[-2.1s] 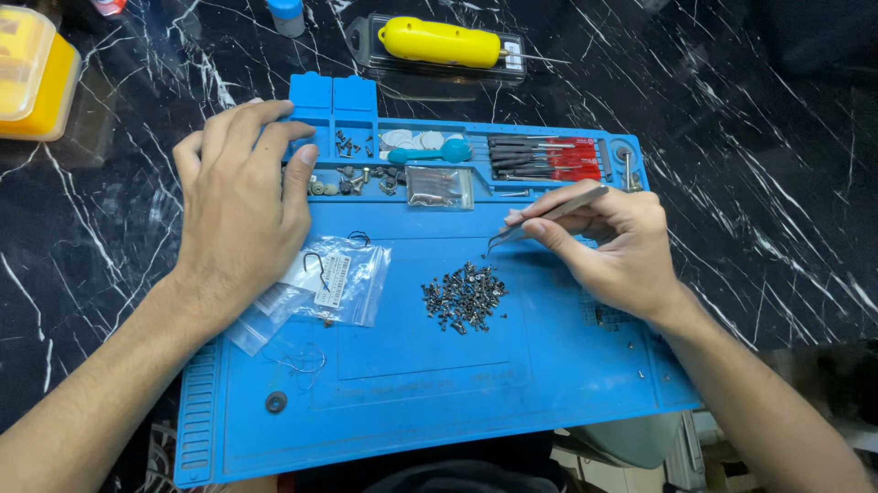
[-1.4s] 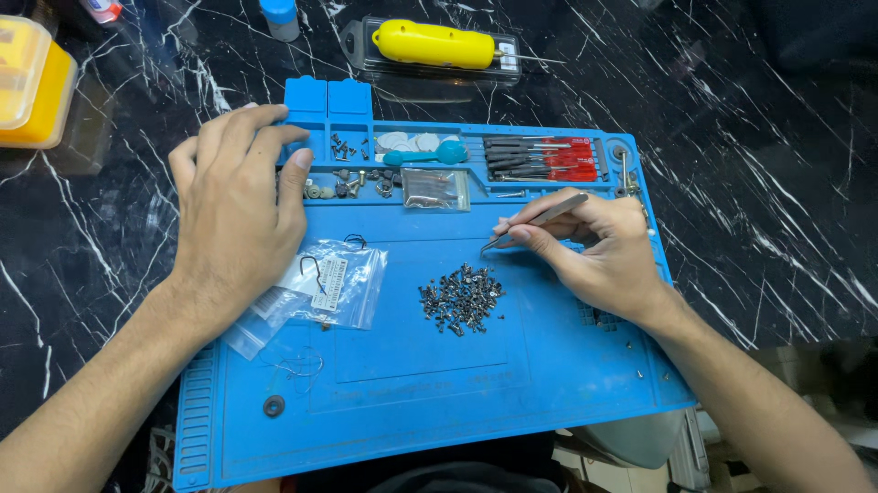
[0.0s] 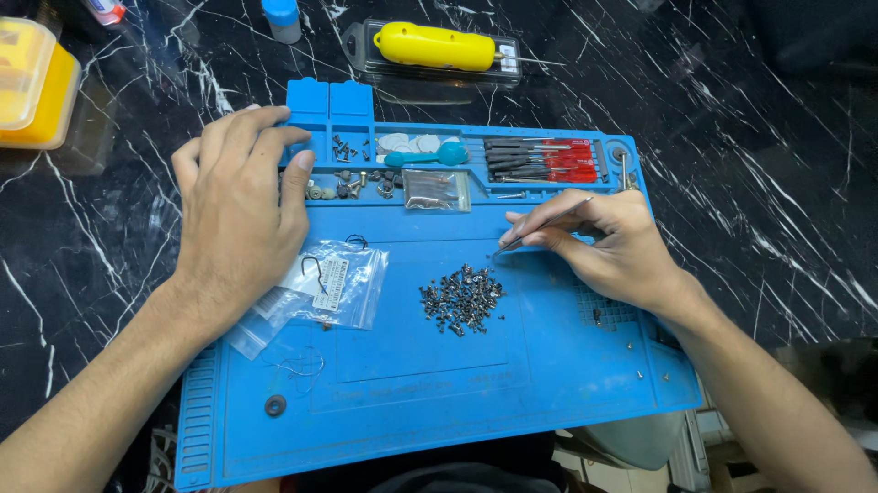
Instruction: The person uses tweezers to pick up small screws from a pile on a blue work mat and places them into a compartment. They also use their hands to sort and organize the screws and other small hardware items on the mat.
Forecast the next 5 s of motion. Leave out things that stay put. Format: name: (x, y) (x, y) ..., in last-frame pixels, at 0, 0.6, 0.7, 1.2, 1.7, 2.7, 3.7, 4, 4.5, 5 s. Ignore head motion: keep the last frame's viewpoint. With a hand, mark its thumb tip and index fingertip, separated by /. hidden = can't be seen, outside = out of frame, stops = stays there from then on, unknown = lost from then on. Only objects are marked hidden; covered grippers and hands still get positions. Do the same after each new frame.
curved metal tweezers: (540, 225) (540, 224) (539, 222) (535, 220) (583, 202) (387, 88) (518, 229) (512, 230) (512, 230) (545, 200)
small dark screw: (486, 257) (484, 257) (484, 255) (485, 259) (517, 261) (341, 131) hidden hidden hidden hidden
right hand: (524, 239)/(520, 232) (523, 238)/(520, 230) (523, 235)/(519, 229) (515, 235)/(514, 229) (590, 206)/(580, 201) (365, 98)/(363, 88) (497, 246)/(492, 233) (495, 244)/(487, 237) (494, 242)/(490, 235) (533, 215)/(526, 210)

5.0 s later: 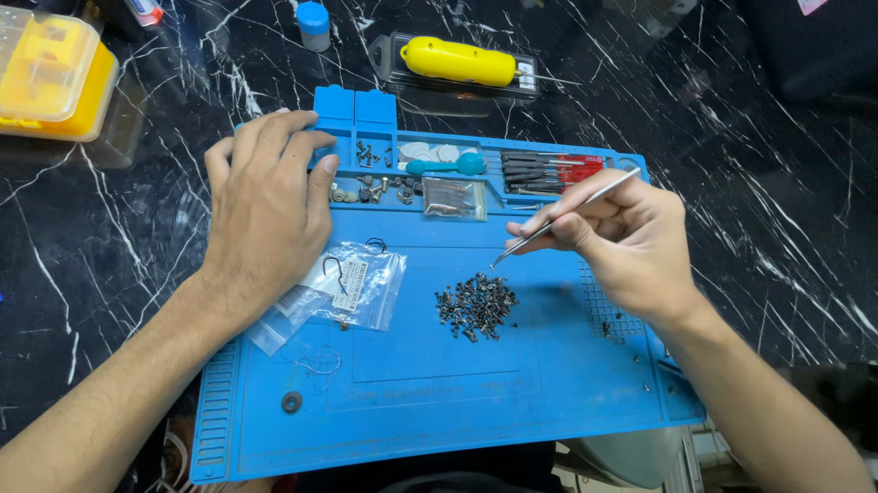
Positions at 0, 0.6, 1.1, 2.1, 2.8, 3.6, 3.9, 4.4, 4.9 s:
curved metal tweezers: (565, 212) (597, 242) (608, 233) (505, 298) (433, 142) (447, 118) (535, 174) (546, 253) (537, 251)
tiny silver screw: (492, 266) (583, 297) (500, 274) (487, 256) hidden hidden hidden hidden hidden
left hand: (329, 161)/(329, 144) (332, 160)/(331, 143) (331, 162)/(329, 144) (324, 161)/(328, 145) (278, 187)/(306, 114) (280, 185)/(311, 119) (287, 167)/(315, 121) (298, 164)/(317, 127) (296, 164)/(319, 129)
right hand: (554, 226)/(545, 221) (616, 200)/(602, 206) (594, 246)/(591, 232) (552, 394)/(530, 358) (412, 149)/(414, 141) (421, 124)/(423, 107) (509, 176)/(512, 166) (524, 265)/(521, 253) (521, 261)/(516, 252)

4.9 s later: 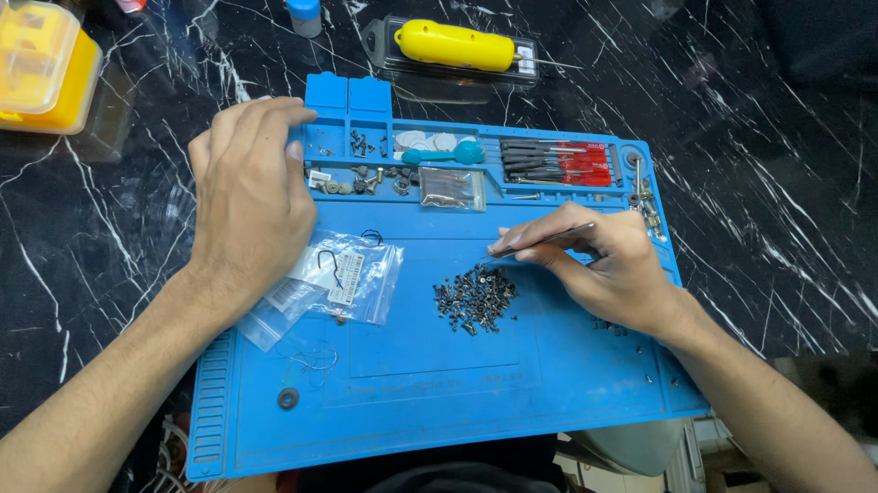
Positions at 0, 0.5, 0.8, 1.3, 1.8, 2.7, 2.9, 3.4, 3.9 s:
curved metal tweezers: (538, 242) (541, 240) (537, 243) (545, 210) (563, 193) (562, 193) (556, 188) (530, 181) (513, 182)
tiny silver screw: hidden hidden hidden (478, 263) (478, 266) (463, 268) (454, 261) (435, 265) (428, 281)
right hand: (522, 252)/(517, 244) (528, 251)/(523, 243) (521, 256)/(517, 250) (526, 220)/(529, 212) (542, 193)/(540, 183) (528, 188)/(527, 181) (516, 185)/(516, 174) (493, 180)/(489, 173) (481, 176)/(474, 170)

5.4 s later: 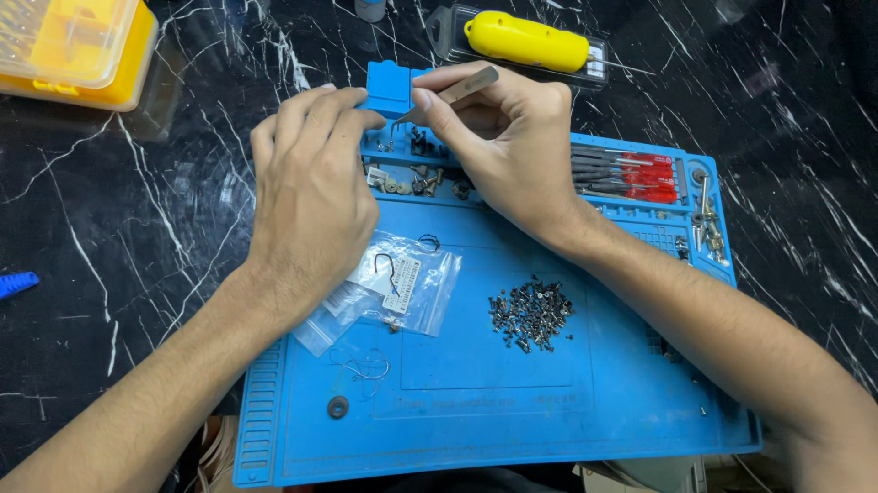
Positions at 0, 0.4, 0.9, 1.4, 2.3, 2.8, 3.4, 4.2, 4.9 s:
curved metal tweezers: (443, 99) (554, 145) (623, 247) (613, 253) (604, 239) (660, 244) (519, 105) (605, 170) (568, 105)
small black screw: hidden hidden hidden hidden (535, 271) (567, 302) (448, 146) (519, 259) (480, 160)
left hand: (344, 158)/(375, 121) (357, 147)/(378, 125) stops
right hand: (417, 96)/(414, 86) (521, 157)/(518, 136) (596, 259)/(597, 248) (591, 268)/(588, 254) (580, 250)/(580, 246) (669, 256)/(661, 242) (498, 111)/(497, 100) (634, 168)/(624, 148) (564, 106)/(558, 99)

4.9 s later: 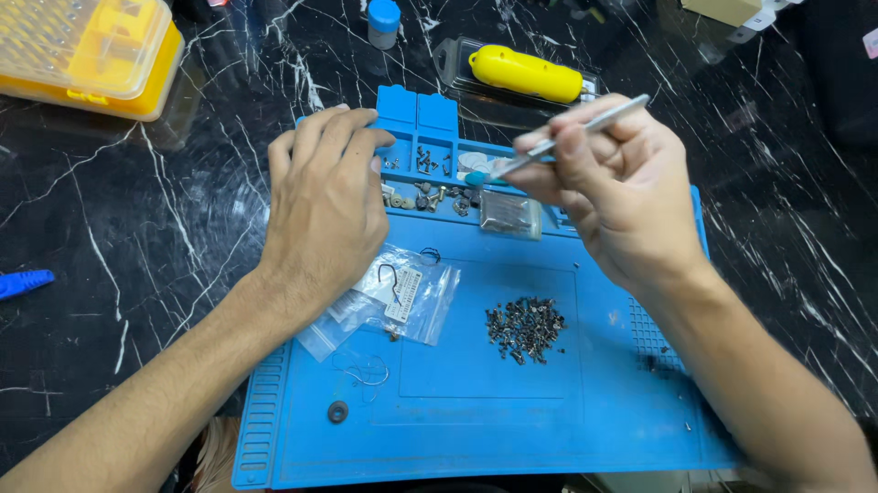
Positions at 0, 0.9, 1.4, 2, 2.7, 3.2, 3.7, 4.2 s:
curved metal tweezers: (567, 136) (571, 255) (556, 274) (557, 269) (549, 272) (555, 250) (614, 201) (733, 337)
left hand: (371, 165)/(389, 143) (369, 165)/(384, 145) (368, 164)/(385, 145) (369, 164)/(385, 143) (369, 166)/(385, 144) (368, 167)/(384, 145) (367, 168)/(383, 146) (474, 216)/(479, 187)
right hand: (563, 137)/(557, 130) (546, 267)/(541, 254) (535, 290)/(531, 275) (536, 282)/(535, 276) (527, 287)/(522, 281) (530, 266)/(528, 263) (579, 209)/(582, 200) (698, 345)/(698, 332)

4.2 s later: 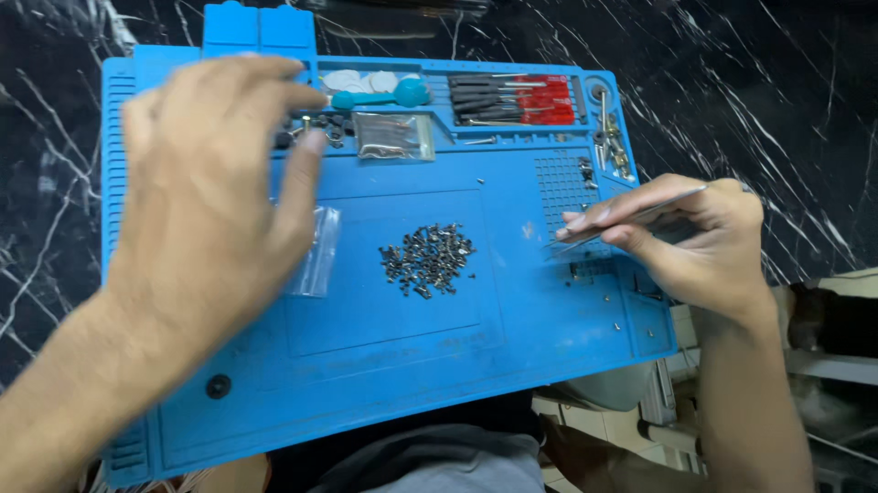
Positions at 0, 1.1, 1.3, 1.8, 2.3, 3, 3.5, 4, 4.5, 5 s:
curved metal tweezers: (628, 218) (638, 255) (639, 253) (656, 243) (535, 101) outside (423, 145) (420, 163) (429, 156) (477, 93)
small dark metal screw: hidden (565, 274) (565, 274) (576, 266) (449, 163) (290, 59) hidden hidden hidden hidden
left hand: (315, 137)/(314, 100) (514, 289)/(517, 255) (513, 291)/(516, 256) (512, 291)/(513, 254) (312, 110)/(342, 76) (240, 100)/(251, 46) (263, 106)/(262, 47) (260, 109)/(253, 47) (262, 110)/(255, 51) (401, 175)/(381, 139)
right hand: (595, 234)/(596, 221) (620, 263)/(614, 255) (618, 257)/(613, 256) (641, 248)/(629, 245) (501, 114)/(502, 104) (320, 13)/outside (403, 171)/(400, 169) (404, 190)/(400, 185) (412, 177)/(411, 175) (448, 105)/(455, 111)

